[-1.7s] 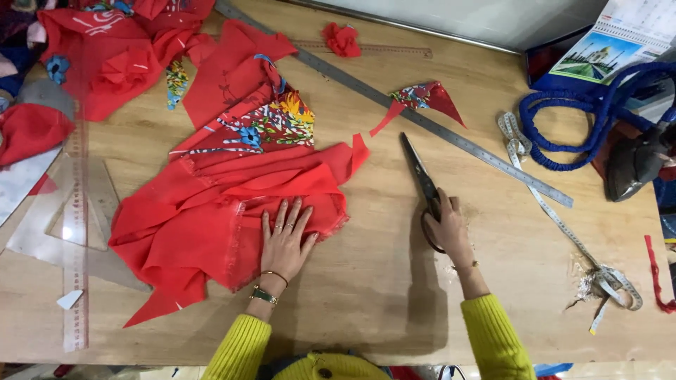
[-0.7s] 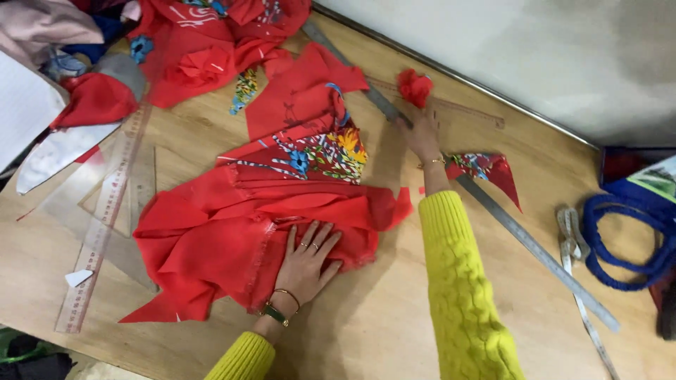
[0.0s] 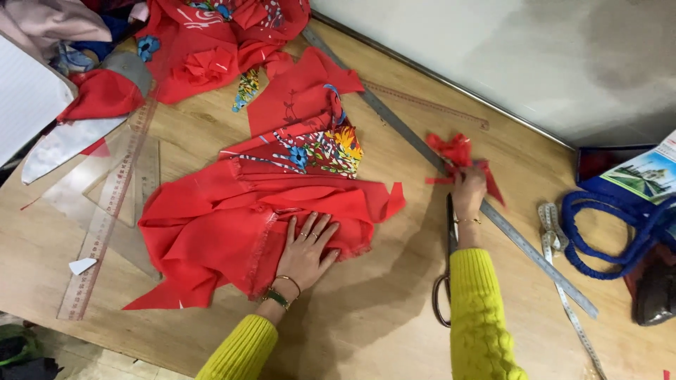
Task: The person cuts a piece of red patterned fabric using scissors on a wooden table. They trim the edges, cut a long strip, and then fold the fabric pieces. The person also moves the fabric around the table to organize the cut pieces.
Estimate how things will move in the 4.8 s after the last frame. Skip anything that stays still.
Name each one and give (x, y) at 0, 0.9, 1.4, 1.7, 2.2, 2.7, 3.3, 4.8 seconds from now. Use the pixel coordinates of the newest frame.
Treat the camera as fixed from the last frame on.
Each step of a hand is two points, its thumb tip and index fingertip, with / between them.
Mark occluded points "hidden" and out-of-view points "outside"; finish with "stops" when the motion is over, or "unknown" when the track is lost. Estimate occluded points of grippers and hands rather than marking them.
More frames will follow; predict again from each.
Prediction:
large dark tailor's scissors: (448, 264) (448, 264) (448, 264) (448, 264) (448, 264) (448, 264) (448, 264) (464, 256)
large red floral fabric: (269, 195) (269, 195) (269, 195) (269, 195) (269, 195) (269, 195) (269, 195) (274, 270)
small crumpled red fabric scrap: (451, 150) (306, 298) (210, 335) (186, 330) outside (82, 361) hidden hidden
triangular red floral fabric scrap: (477, 174) (310, 281) (210, 347) (189, 340) outside (86, 361) hidden hidden
left hand: (338, 250)/(338, 224) (304, 321)/(315, 318) (181, 332)/(195, 321) (183, 322)/(197, 323) (123, 378)/outside (85, 356)/(97, 352) (148, 328)/(132, 318) (308, 348)/(308, 343)
right hand: (454, 172)/(460, 167) (327, 279)/(329, 277) (231, 329)/(226, 327) (204, 322)/(195, 318) (178, 369)/(171, 356) (199, 367)/(195, 354) (269, 317)/(271, 294) (444, 268)/(461, 256)

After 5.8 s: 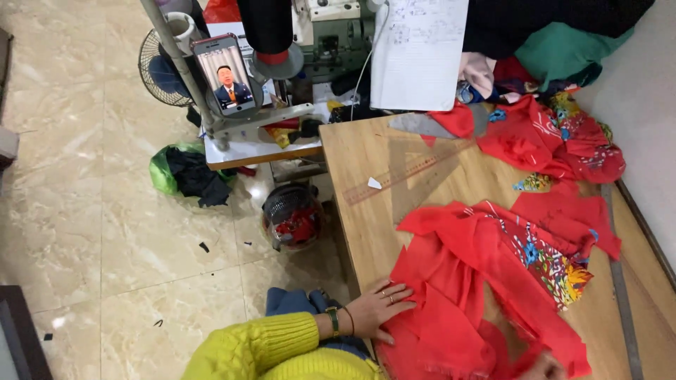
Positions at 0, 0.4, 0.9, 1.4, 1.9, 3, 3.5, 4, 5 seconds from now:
large red floral fabric: (481, 285) (493, 305) (483, 308) (515, 335) (513, 317) (482, 323) (508, 337) (507, 344) (470, 365)
left hand: (397, 347)/(416, 303) (392, 372)/(416, 352) (450, 272)/(456, 264) (441, 276)/(440, 276) (444, 273)/(445, 274) (426, 272)/(439, 275) (427, 278)/(427, 286) (430, 296)/(428, 301) (451, 289)/(466, 268)

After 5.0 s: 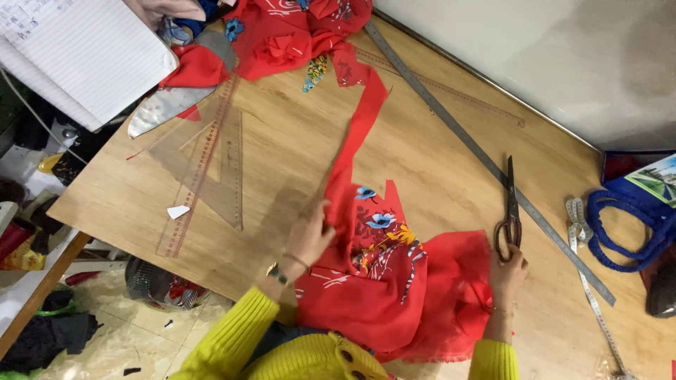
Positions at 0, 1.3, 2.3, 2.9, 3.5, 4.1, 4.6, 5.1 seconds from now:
large dark tailor's scissors: (511, 211) (501, 214) (501, 214) (511, 213) (521, 211) (405, 282) (368, 253) (384, 247)
large red floral fabric: (386, 274) (403, 279) (425, 277) (425, 277) (431, 273) (439, 271) (436, 279) (442, 287)
left hand: (334, 226)/(330, 199) (418, 310)/(406, 303) (268, 152)/(265, 153) (271, 195)/(270, 190) (281, 200)/(285, 195) (349, 223)/(347, 192) (348, 223)/(336, 191) (342, 220)/(334, 190)
right hand: (492, 251)/(510, 245) (410, 239)/(384, 234) (473, 226)/(479, 200) (501, 228)/(520, 220) (514, 234)/(534, 225) (439, 283)/(402, 301) (393, 239)/(364, 244) (375, 248)/(385, 243)

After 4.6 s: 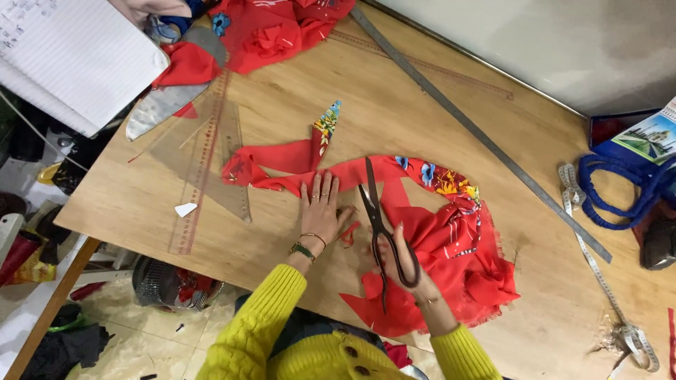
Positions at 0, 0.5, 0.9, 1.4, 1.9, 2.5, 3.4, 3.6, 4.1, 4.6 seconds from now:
large dark tailor's scissors: (380, 230) (393, 224) (442, 223) (441, 218) (444, 226) stops
large red floral fabric: (444, 253) (450, 260) (482, 260) (485, 249) (419, 248) stops
long red fabric strip with floral tip: hidden (289, 164) (288, 161) (341, 216) (248, 231) (251, 237) (168, 293) (160, 283) hidden hidden
left hand: (353, 209)/(337, 178) (346, 206)/(336, 177) (304, 161)/(285, 140) (331, 237)/(340, 223) (218, 252)/(222, 241) (260, 260)/(230, 241) (157, 296)/(153, 288) (172, 283)/(149, 282) (148, 212)/(134, 208) (159, 137)/(157, 138)
right hand: (400, 218)/(371, 227) (382, 229)/(390, 224) (445, 251)/(458, 229) (443, 248)/(456, 225) (358, 234)/(369, 207) (285, 212)/(269, 195) (293, 237)/(281, 224) stops

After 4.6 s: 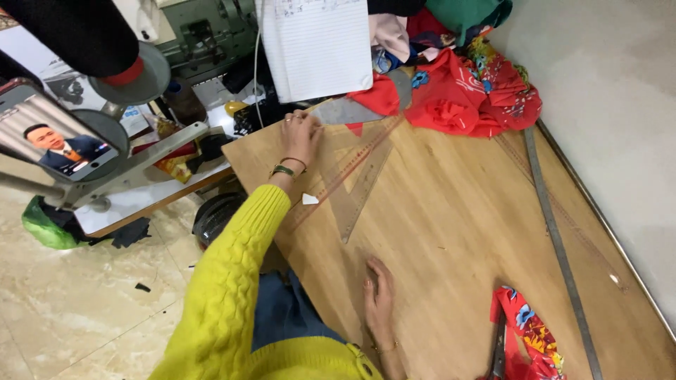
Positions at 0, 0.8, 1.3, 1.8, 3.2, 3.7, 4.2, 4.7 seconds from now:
plain red fabric offcut: (378, 95) (382, 87) (401, 236) (397, 247) (336, 265) (271, 305) (219, 244) (253, 238)
left hand: (320, 128)/(318, 127) (383, 104)/(393, 86) (377, 225)/(375, 222) (388, 259)/(409, 241) (312, 274)/(300, 254) (266, 285)/(278, 284) (205, 236)/(213, 236) (250, 245)/(238, 235)
right hand: (369, 279)/(368, 262) (368, 276)/(365, 263) (435, 294)/(434, 273) (424, 284)/(439, 273) (346, 273)/(339, 264) (274, 307)/(274, 280) (324, 310)/(329, 288) (337, 316)/(343, 297)

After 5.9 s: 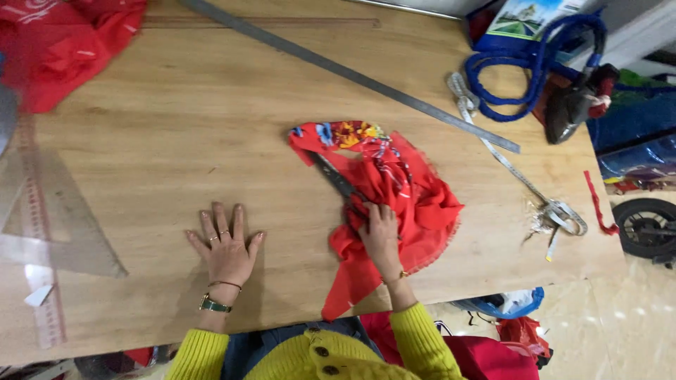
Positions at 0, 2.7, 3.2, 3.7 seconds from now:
large red floral fabric: (396, 201) (304, 210) (309, 181) (306, 178)
left hand: (261, 235)/(238, 206) (240, 249)/(226, 242) unknown

